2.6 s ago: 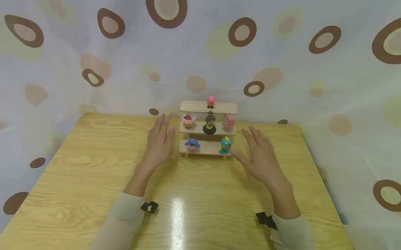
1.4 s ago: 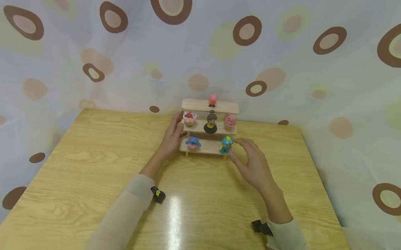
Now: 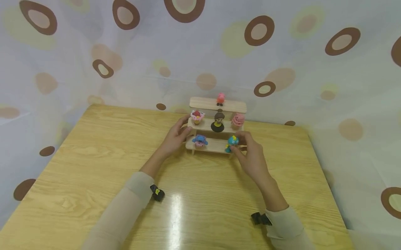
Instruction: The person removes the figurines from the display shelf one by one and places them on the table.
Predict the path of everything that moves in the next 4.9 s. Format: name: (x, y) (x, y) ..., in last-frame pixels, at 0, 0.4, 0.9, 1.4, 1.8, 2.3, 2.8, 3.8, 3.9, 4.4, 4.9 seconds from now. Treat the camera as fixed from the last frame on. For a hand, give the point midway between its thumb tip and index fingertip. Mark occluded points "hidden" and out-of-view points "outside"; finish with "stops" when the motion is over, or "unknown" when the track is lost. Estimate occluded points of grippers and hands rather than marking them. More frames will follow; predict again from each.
teal figurine with yellow crest: (232, 143) (215, 154) (191, 166) stops
figurine with blue hat: (200, 142) (200, 142) (200, 142) (200, 142) (200, 142) (200, 142) (200, 142) (202, 142) (203, 144) (207, 160) (208, 164)
right hand: (235, 140) (219, 152) (195, 163) (191, 165) (192, 164) (193, 164) (212, 151) (203, 142) (204, 144) (207, 159) (208, 163)

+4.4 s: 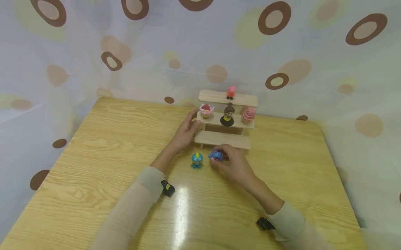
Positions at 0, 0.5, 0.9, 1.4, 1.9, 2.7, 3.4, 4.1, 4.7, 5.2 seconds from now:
pink swirl cupcake figurine: (248, 115) (248, 115) (248, 115) (248, 115) (250, 115) (250, 119) (239, 155) (237, 161) stops
right hand: (216, 154) (217, 158) (219, 157) (242, 137) (253, 118) (250, 119) (241, 153) (238, 161) (244, 143) (242, 117)

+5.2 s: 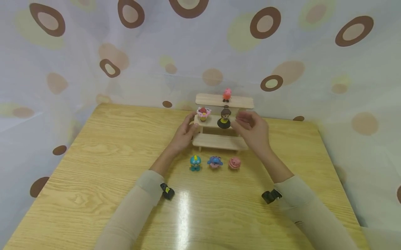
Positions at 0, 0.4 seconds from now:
right hand: (239, 119) (228, 115)

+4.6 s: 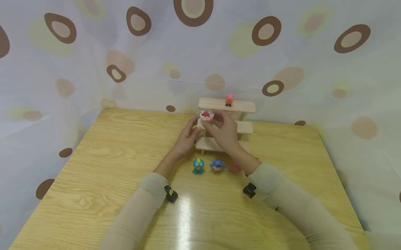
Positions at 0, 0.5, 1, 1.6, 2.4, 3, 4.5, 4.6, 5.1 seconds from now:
strawberry-topped dessert figurine: (207, 117) (207, 117) (225, 119) (258, 124) (274, 161) (273, 170) stops
right hand: (212, 117) (212, 116) (230, 118) (262, 125) (278, 160) (276, 168) (257, 112) (253, 109) (237, 100)

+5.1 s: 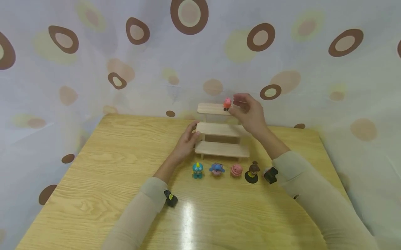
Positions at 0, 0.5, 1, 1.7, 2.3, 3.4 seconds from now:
small pink pig figurine: (227, 104) (227, 104) (235, 103) (265, 116) (285, 144) (286, 177)
right hand: (234, 104) (229, 104) (238, 103) (266, 116) (285, 142) (286, 176)

